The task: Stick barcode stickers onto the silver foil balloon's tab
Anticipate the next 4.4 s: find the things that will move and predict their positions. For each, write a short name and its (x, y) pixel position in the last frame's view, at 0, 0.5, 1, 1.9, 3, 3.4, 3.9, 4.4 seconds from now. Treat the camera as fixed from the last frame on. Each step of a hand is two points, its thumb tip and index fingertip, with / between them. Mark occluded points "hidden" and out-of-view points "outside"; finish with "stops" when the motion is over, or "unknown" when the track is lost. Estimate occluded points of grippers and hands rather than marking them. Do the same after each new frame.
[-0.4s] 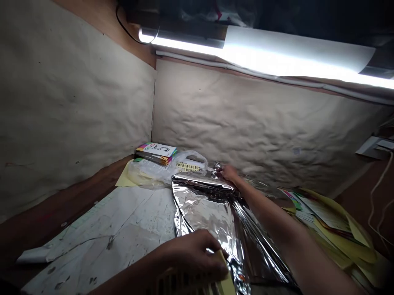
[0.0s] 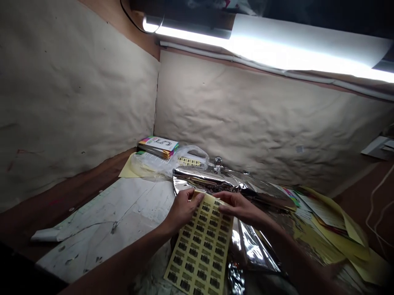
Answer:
yellow barcode sticker sheet: (201, 247) (200, 255) (200, 261) (190, 251) (184, 276) outside outside outside
silver foil balloon: (237, 221) (237, 221) (237, 221) (237, 221) (243, 217) (241, 214) (236, 212) (232, 210)
small barcode sticker: hidden hidden hidden (240, 252) hidden hidden (245, 233) hidden
left hand: (206, 193)/(206, 199) (216, 206)/(215, 206) (213, 203)/(213, 206) (207, 204)/(202, 204) (215, 222)/(212, 228) (223, 285)/(229, 281) (225, 285)/(233, 285) (225, 292)/(231, 290)
right hand: (219, 202)/(213, 197) (218, 208)/(216, 205) (218, 207)/(214, 207) (240, 248)/(240, 251) (250, 264)/(242, 264) (246, 238)/(248, 243) (243, 236)/(248, 238) (243, 227)/(246, 228)

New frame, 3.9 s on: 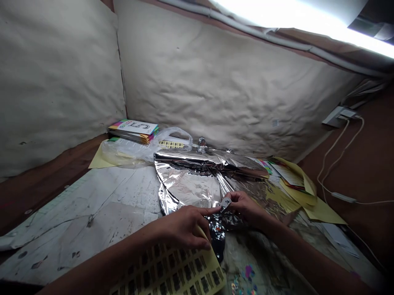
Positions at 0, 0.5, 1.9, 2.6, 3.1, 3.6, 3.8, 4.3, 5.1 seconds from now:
yellow barcode sticker sheet: (171, 270) (171, 275) (189, 234) (191, 245) (185, 249) (175, 263) (176, 263) (173, 266) (171, 272)
silver foil balloon: (215, 187) (213, 185) (211, 156) stops
small barcode sticker: hidden hidden hidden hidden (214, 200) (220, 219) stops
left hand: (208, 249)/(214, 247) (208, 254)/(213, 251) (194, 184)/(192, 177) (200, 196)/(202, 197) (195, 198)/(193, 203) (200, 223)/(199, 219) (200, 223)/(199, 219) (198, 226)/(198, 218) (197, 237)/(207, 214)
right hand: (223, 206)/(229, 207) (224, 198)/(227, 199) (208, 201)/(203, 190) (206, 197)/(201, 196) (214, 203)/(213, 204) (221, 217)/(220, 219) (220, 217)/(218, 216) (232, 221)/(221, 215) (224, 218)/(223, 220)

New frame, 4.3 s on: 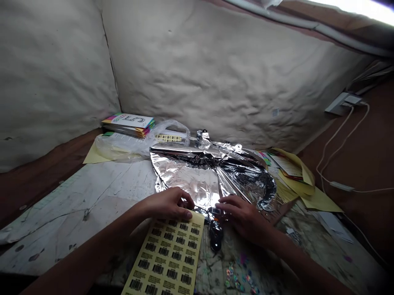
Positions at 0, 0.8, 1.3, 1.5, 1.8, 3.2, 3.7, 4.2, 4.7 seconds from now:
yellow barcode sticker sheet: (168, 256) (166, 261) (165, 264) (167, 272) (169, 276) (177, 261) (181, 256) (195, 242) (191, 234)
silver foil balloon: (214, 181) (214, 181) (214, 180) (213, 180) (212, 181) (210, 177) (210, 154) (208, 153) (207, 152)
small barcode sticker: (216, 211) (215, 209) (215, 200) (216, 196) (215, 211) hidden hidden hidden hidden
left hand: (193, 217)/(194, 210) (192, 228)/(203, 205) (192, 234)/(209, 210) (193, 251)/(212, 229) (192, 260)/(213, 238) (199, 242)/(213, 203) (200, 247)/(213, 211) (198, 250)/(211, 215) (194, 192)/(195, 179)
right hand: (228, 212)/(217, 206) (220, 209)/(219, 211) (215, 202)/(214, 204) (217, 200)/(216, 195) (224, 214)/(216, 209) (218, 200)/(224, 197) (216, 138)/(222, 141) unknown

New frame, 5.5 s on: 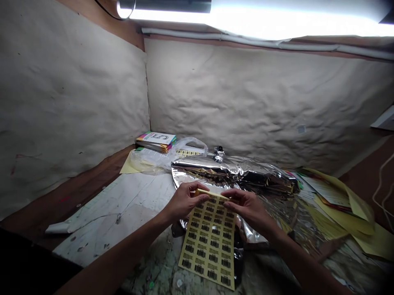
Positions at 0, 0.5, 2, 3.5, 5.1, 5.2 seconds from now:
yellow barcode sticker sheet: (210, 241) (209, 248) (185, 270) (186, 275) (212, 259) (211, 253)
silver foil balloon: (229, 188) (229, 188) (229, 188) (232, 199) (220, 168) (220, 168)
left hand: (211, 197)/(210, 194) (215, 202)/(215, 206) (220, 239)/(204, 242) (221, 247)/(230, 216) (217, 276)/(233, 244) (218, 271)/(230, 237)
right hand: (225, 204)/(221, 197) (219, 206)/(216, 202) (238, 224)/(241, 227) (243, 216)/(247, 220) (216, 154)/(217, 152) (220, 156)/(220, 153)

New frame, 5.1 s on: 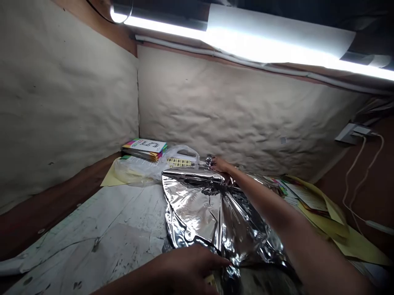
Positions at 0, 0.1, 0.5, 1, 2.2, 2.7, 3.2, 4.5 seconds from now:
yellow barcode sticker sheet: (209, 284) (208, 277) (200, 294) (207, 277) (212, 286) (213, 293) outside outside
silver foil balloon: (212, 176) (213, 177) (222, 176) stops
silver foil balloon: (219, 217) (219, 217) (219, 217) (219, 217) (219, 217) (219, 217) (219, 217) (234, 215)
small barcode sticker: hidden hidden hidden hidden hidden (244, 218) (232, 250) hidden
left hand: outside/(230, 262) outside/(228, 255) (220, 244)/(219, 228) (216, 220)/(214, 212) (221, 228)/(216, 243) (214, 239)/(207, 254) outside/(230, 258) outside/(224, 254)
right hand: (208, 162)/(209, 160) (212, 165)/(212, 161) (263, 197)/(255, 184) (226, 247)/(216, 222) (229, 226)/(225, 225) (246, 221)/(246, 225) (234, 246)/(236, 251) (234, 271)/(235, 261)

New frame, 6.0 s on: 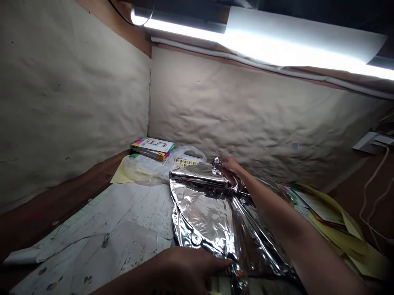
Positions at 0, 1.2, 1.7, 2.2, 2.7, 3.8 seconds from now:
yellow barcode sticker sheet: (212, 292) (207, 281) (207, 282) (206, 282) (200, 276) outside
silver foil balloon: (219, 176) (230, 184) stops
small barcode sticker: hidden hidden hidden hidden (240, 240) (240, 257)
left hand: outside/(231, 259) (222, 227)/(220, 230) (222, 227)/(220, 228) (225, 229)/(223, 230) (216, 224)/(214, 226) outside/(238, 270)
right hand: (219, 163)/(220, 162) (230, 231)/(226, 227) (230, 229)/(225, 225) (230, 231)/(229, 229) (243, 233)/(243, 236) (250, 254)/(246, 249)

